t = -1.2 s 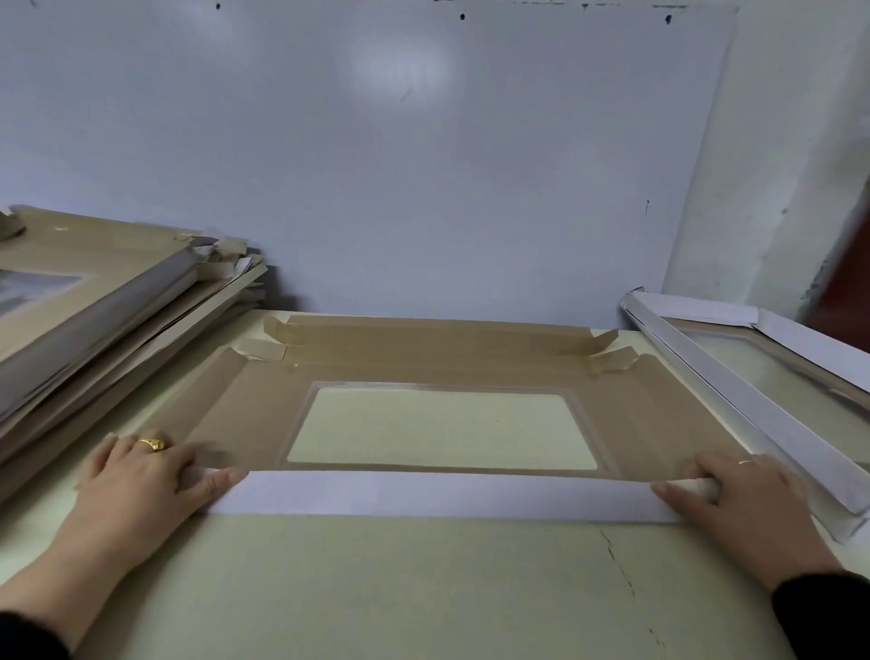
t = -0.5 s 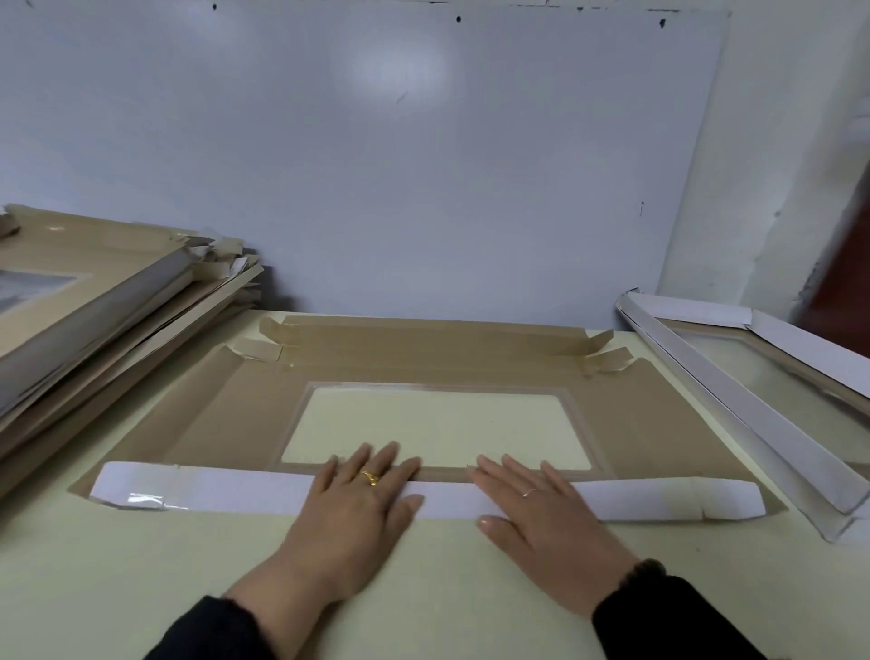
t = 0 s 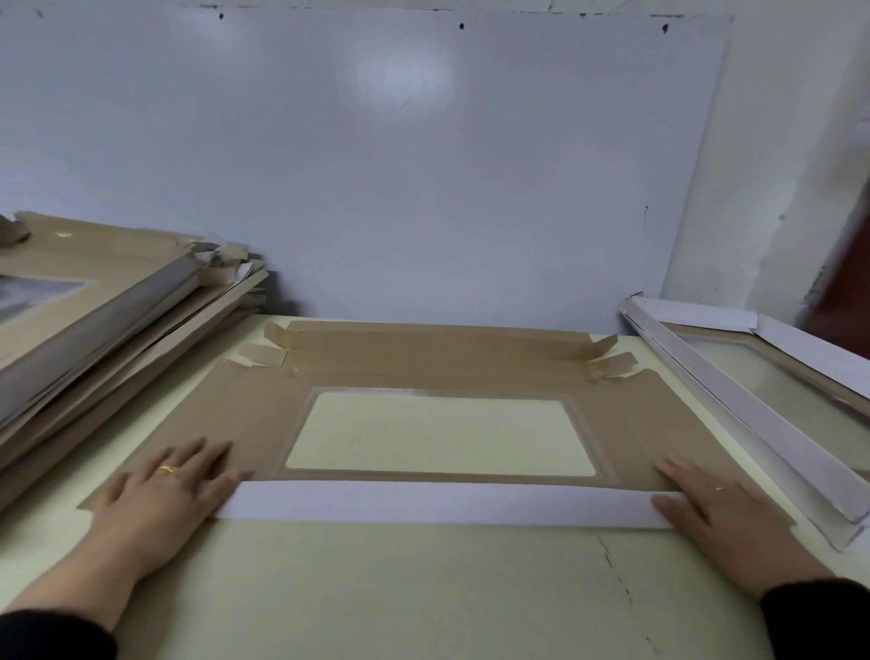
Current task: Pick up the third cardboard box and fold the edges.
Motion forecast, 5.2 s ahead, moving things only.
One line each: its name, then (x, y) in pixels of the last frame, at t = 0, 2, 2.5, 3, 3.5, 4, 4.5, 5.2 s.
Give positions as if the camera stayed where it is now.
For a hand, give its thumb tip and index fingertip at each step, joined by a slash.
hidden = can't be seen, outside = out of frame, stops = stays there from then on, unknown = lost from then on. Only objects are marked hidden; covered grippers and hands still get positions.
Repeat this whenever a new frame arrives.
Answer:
brown and white cardboard box with window: (442, 433) hidden hidden (426, 410) (432, 410) (432, 410) (434, 417) (435, 421)

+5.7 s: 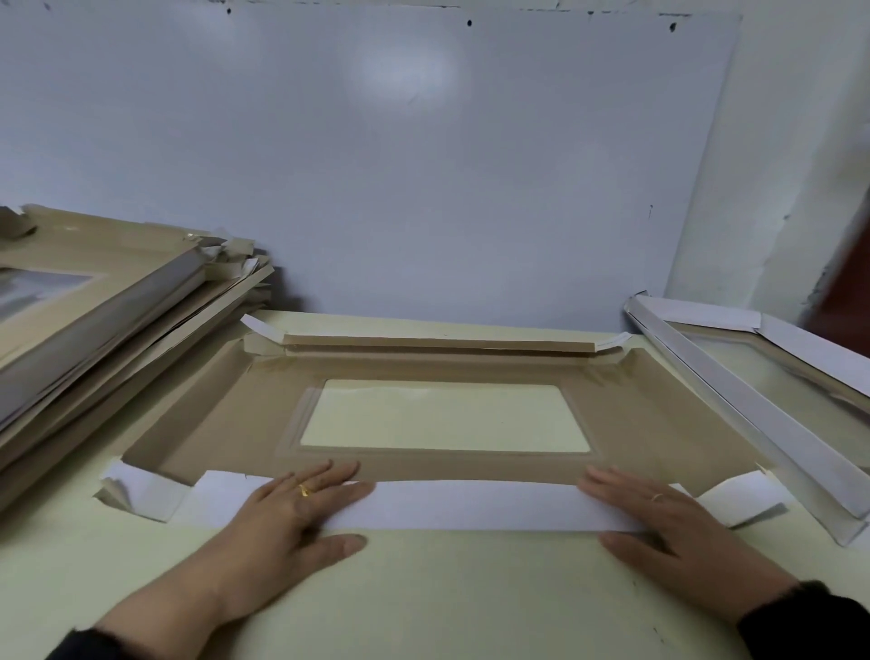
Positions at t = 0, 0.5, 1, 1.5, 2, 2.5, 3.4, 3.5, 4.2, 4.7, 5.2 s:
brown and white cardboard box with window: (443, 415) (444, 416) (451, 427) (450, 427) (450, 428) (459, 415) (424, 399) (435, 401) (452, 394) (446, 396) (442, 395)
left hand: (366, 537)/(376, 461) (235, 511)/(250, 498) (240, 469)/(213, 484) (441, 487)/(442, 436) (324, 463)/(323, 423) (284, 463)/(265, 414) (344, 466)/(396, 431) (347, 466)/(398, 434) (496, 615)/(493, 576) (380, 552)/(415, 545) (346, 555)/(400, 509)
right hand: (593, 530)/(583, 455) (669, 511)/(651, 502) (661, 492)/(710, 505) (490, 492)/(464, 443) (617, 482)/(595, 445) (647, 500)/(675, 516) (589, 588)/(538, 548) (592, 540)/(549, 569) (498, 658)/(478, 570) (564, 548)/(569, 581) (532, 518)/(525, 466)

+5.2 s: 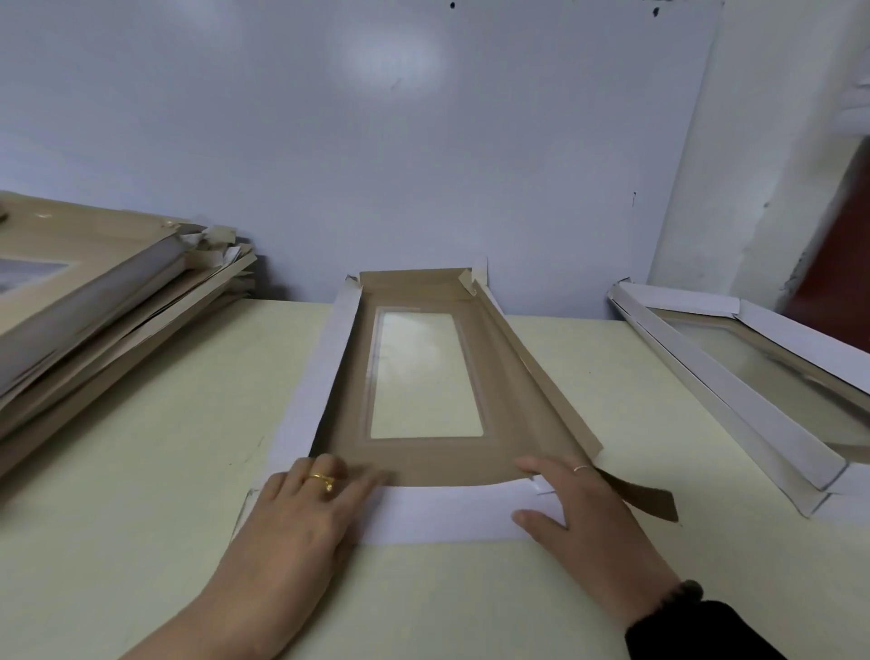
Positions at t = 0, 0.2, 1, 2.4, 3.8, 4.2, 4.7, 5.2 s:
left hand: (327, 536)/(381, 491) (401, 563)/(433, 553) (366, 495)/(380, 491) (422, 496)/(407, 492) (241, 531)/(293, 499) (314, 481)/(349, 490) (303, 472)/(337, 488) (281, 482)/(342, 468)
right hand: (511, 497)/(506, 447) (473, 513)/(451, 466) (504, 465)/(514, 504) (468, 497)/(516, 509) (444, 612)/(485, 588) (470, 514)/(492, 520) (606, 511)/(555, 478) (588, 478)/(593, 484)

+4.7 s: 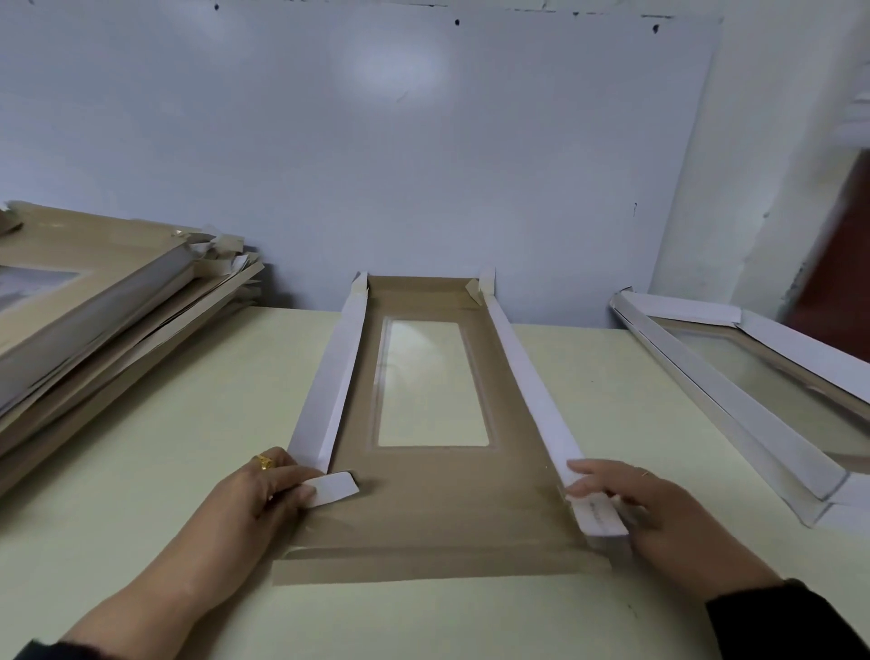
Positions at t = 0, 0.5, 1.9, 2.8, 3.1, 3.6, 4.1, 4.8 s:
left hand: (311, 478)/(345, 495) (290, 489)/(350, 475) (328, 458)/(304, 495) (449, 528)/(410, 533) (441, 543)/(427, 539) (442, 522)/(418, 533) (439, 541)/(416, 542) (378, 482)/(326, 491)
right hand: (609, 519)/(559, 486) (591, 486)/(597, 493) (542, 477)/(552, 432) (488, 504)/(520, 530) (508, 444)/(482, 454) (478, 497)/(531, 509) (488, 509)/(526, 520) (533, 486)/(556, 497)

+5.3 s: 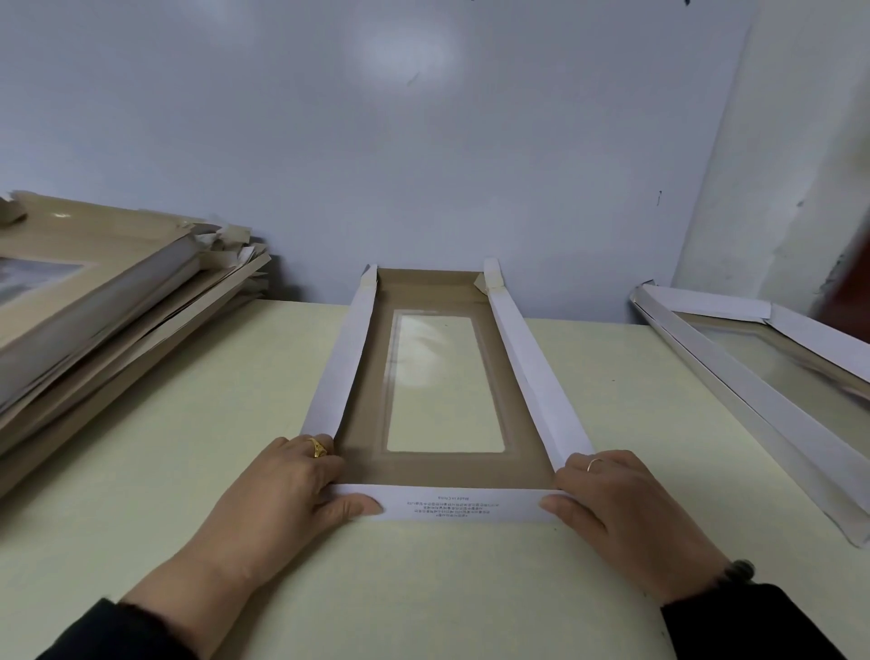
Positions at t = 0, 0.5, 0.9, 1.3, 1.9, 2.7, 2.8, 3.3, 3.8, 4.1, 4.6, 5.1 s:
brown and white cardboard box with window: (440, 384) (446, 385) (435, 387) (419, 401) (438, 398) (437, 385) (441, 383) (440, 386) (457, 380) stops
left hand: (382, 500)/(312, 510) (369, 505)/(332, 502) (324, 487)/(372, 486) (422, 566)/(412, 537) (234, 478)/(259, 453) (362, 493)/(355, 492) (322, 466)/(359, 443) (452, 569)/(467, 550) (399, 582)/(412, 520) (380, 548)/(408, 524) (352, 532)/(399, 477) (477, 536)/(491, 490)
right hand: (552, 499)/(582, 518) (537, 497)/(567, 528) (539, 529)/(518, 516) (458, 512)/(447, 525) (617, 450)/(635, 474) (553, 608)/(522, 494) (542, 602)/(521, 514) (514, 560)/(500, 538) (510, 617)/(476, 526) (543, 535)/(543, 560) (535, 505)/(560, 500) (465, 518)/(449, 462)

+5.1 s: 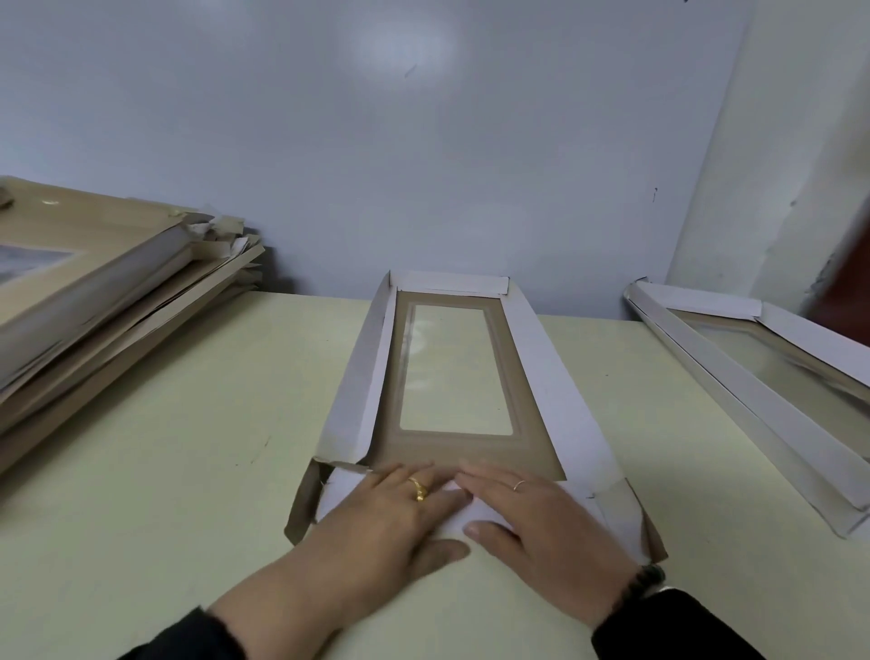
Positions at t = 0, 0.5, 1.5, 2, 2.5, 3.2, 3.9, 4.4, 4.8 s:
left hand: (471, 527)/(485, 482) (391, 485)/(403, 487) (430, 458)/(422, 413) (424, 463)/(412, 489) (427, 477)/(405, 478) (288, 471)/(359, 474) (349, 461)/(373, 470) (351, 446)/(389, 430) (346, 447)/(386, 433)
right hand: (458, 509)/(443, 454) (535, 504)/(526, 494) (489, 465)/(472, 421) (497, 480)/(512, 483) (474, 501)/(492, 482) (482, 589)/(522, 549) (488, 529)/(515, 533) (633, 501)/(603, 509) (634, 486)/(616, 486)

